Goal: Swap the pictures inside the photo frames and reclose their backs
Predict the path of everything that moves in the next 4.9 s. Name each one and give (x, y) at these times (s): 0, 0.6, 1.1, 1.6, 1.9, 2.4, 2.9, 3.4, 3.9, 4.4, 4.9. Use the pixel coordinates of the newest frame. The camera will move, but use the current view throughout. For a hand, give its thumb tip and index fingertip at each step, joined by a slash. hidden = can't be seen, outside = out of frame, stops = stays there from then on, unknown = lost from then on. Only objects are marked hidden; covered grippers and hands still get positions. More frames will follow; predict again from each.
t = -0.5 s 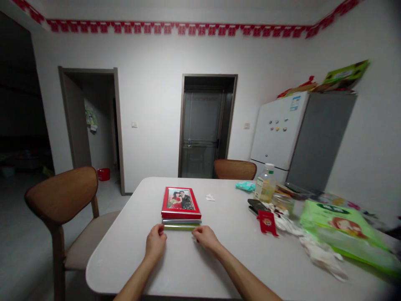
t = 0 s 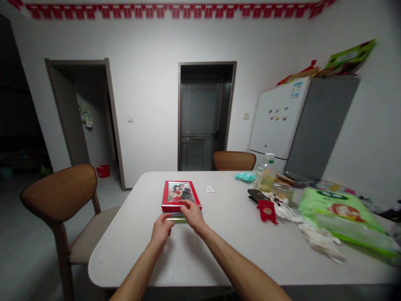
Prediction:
red photo frame: (180, 193) (180, 193) (180, 193) (180, 193) (180, 193) (180, 193) (180, 193) (177, 194) (177, 204) (193, 246) (195, 264)
brown backing board with stand: hidden hidden hidden hidden hidden hidden hidden hidden hidden (193, 243) (194, 261)
photo of couple in red dress and dark suit: (180, 192) (180, 192) (180, 192) (180, 192) (180, 192) (180, 192) (180, 192) (177, 191) (177, 202) hidden hidden
left hand: (172, 220)/(172, 216) (173, 218)/(174, 217) (173, 198)/(171, 201) (177, 178)/(176, 181) (175, 173)/(161, 155) (181, 188)/(178, 186) (165, 171)/(172, 192) (168, 187)/(176, 200) (172, 208)/(174, 205) (207, 277)/(212, 265) (213, 295)/(218, 282)
right hand: (183, 209)/(179, 203) (180, 209)/(178, 199) (182, 195)/(180, 203) (182, 181)/(182, 180) (186, 174)/(195, 153) (183, 187)/(181, 183) (189, 173)/(187, 193) (174, 201)/(178, 198) (174, 218)/(173, 210) (213, 226)/(201, 219) (209, 243)/(204, 229)

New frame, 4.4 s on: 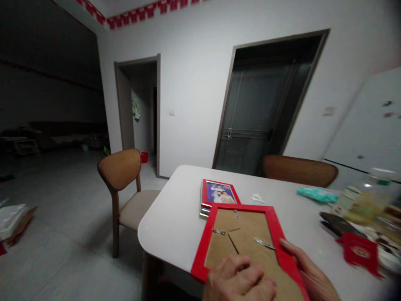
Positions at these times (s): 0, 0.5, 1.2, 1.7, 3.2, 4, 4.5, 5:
red photo frame: (244, 253) (244, 268) (236, 238) (236, 238) (230, 236) (233, 240) (232, 239) (239, 245)
brown backing board with stand: (243, 249) (237, 267) (230, 240) (230, 242) (230, 242) (230, 242) (229, 241) (226, 231)
left hand: (268, 295)/(276, 286) outside (259, 283)/(263, 268) (212, 231)/(207, 217) (208, 235)/(207, 218) (209, 235)/(208, 218) (209, 235)/(206, 217) (216, 227)/(214, 224)
right hand: (278, 241)/(255, 227) (260, 257)/(253, 239) (254, 242)/(244, 227) (251, 236)/(243, 232) (239, 261)/(229, 256) (225, 216)/(223, 216) (229, 240)/(228, 229) (232, 233)/(228, 224)

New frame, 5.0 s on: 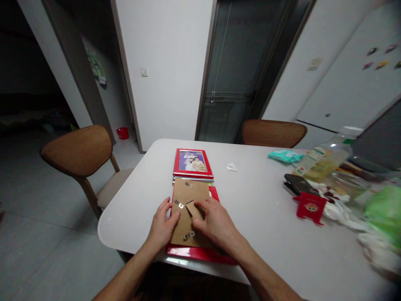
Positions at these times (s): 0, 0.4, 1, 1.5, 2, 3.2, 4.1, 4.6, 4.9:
red photo frame: (202, 227) (198, 219) (205, 222) (208, 225) (207, 223) (205, 222) (210, 225) (208, 222) (206, 222)
brown backing board with stand: (191, 213) (153, 210) (147, 214) (142, 213) stops
photo of couple in red dress and dark suit: hidden (198, 219) (205, 220) (204, 212) (174, 214) (176, 215) (217, 218) (211, 219) (206, 218)
left hand: (179, 212)/(179, 208) (140, 205)/(139, 209) (142, 205)/(139, 197) (218, 245)/(226, 226) (156, 223)/(154, 210) (180, 248)/(186, 222) (195, 236)/(190, 212) (196, 252)/(201, 226) (197, 254)/(204, 233)
right hand: (195, 217)/(192, 207) (215, 210)/(217, 198) (225, 215)/(228, 196) (223, 211)/(228, 196) (229, 213)/(228, 202) (189, 214)/(190, 196) (229, 206)/(224, 193) (222, 206)/(217, 195) (217, 204)/(212, 196)

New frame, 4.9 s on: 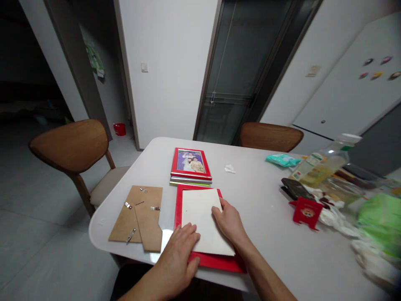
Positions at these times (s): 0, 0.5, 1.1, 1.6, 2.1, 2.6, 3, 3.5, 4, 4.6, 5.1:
brown backing board with stand: (138, 214) (138, 214) (138, 215) (134, 213) (142, 207) (205, 218) (204, 221) (202, 221) stops
left hand: (194, 259)/(202, 237) (196, 259)/(203, 238) (127, 254)/(127, 226) (132, 242)/(135, 219) (135, 233)/(133, 211) (187, 246)/(192, 222) (195, 271)/(192, 232) (192, 265)/(191, 251) (192, 267)/(189, 254) (193, 265)/(192, 250) (191, 265)/(189, 253)
right hand: (215, 206)/(211, 198) (213, 213)/(217, 200) (140, 240)/(146, 218) (150, 236)/(149, 210) (157, 215)/(153, 203) (237, 230)/(225, 219) (229, 230)/(218, 221) (220, 234)/(215, 224) (211, 245)/(204, 229) (210, 252)/(200, 236) (220, 217)/(217, 220)

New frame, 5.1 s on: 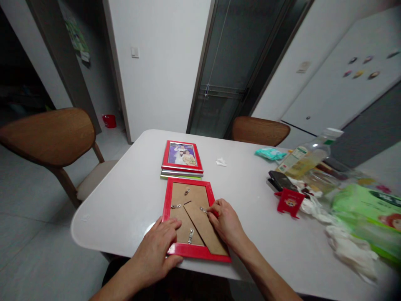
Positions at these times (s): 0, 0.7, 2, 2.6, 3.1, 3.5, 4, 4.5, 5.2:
red photo frame: (191, 215) (192, 218) (190, 216) (191, 218) (191, 220) (191, 220) (191, 224) (192, 220) (192, 220)
left hand: (179, 258)/(177, 247) (177, 261)/(181, 240) (179, 259)/(182, 237) (178, 261)/(176, 246) (174, 261)/(176, 249) (176, 262)/(179, 240) (187, 270)/(182, 253) (187, 267)/(188, 248) (189, 273)/(184, 252)
right hand: (210, 210)/(206, 213) (172, 206)/(172, 210) (189, 242)/(186, 243) (192, 196)/(188, 196) (187, 186)/(189, 189) (186, 185)/(187, 187) (186, 187)/(187, 190) (186, 184)/(188, 185) (190, 202)/(187, 201)

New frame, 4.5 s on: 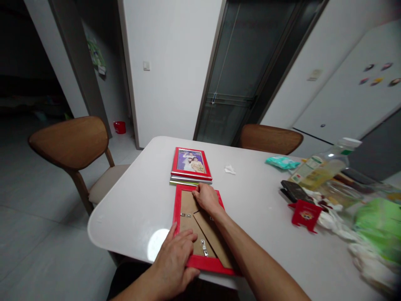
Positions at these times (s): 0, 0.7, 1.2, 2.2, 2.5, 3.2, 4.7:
red photo frame: (202, 227) (203, 227) (199, 225) (201, 224) (213, 223) (207, 220) (257, 216)
brown backing board with stand: (200, 224) (200, 224) (200, 224) (200, 223) (214, 222) hidden hidden
photo of couple in red dress and dark suit: hidden hidden hidden hidden hidden (213, 209) (257, 215)
left hand: (198, 273)/(199, 254) (200, 280)/(195, 258) (199, 275)/(195, 255) (198, 274)/(193, 261) (205, 272)/(203, 243) (210, 229)/(195, 195) (190, 186)/(187, 179)
right hand: (195, 190)/(197, 191) (200, 209)/(197, 207) (190, 192)/(192, 195) (219, 199)/(219, 194) (228, 203)/(218, 195) (212, 234)/(206, 209) (194, 181)/(194, 169)

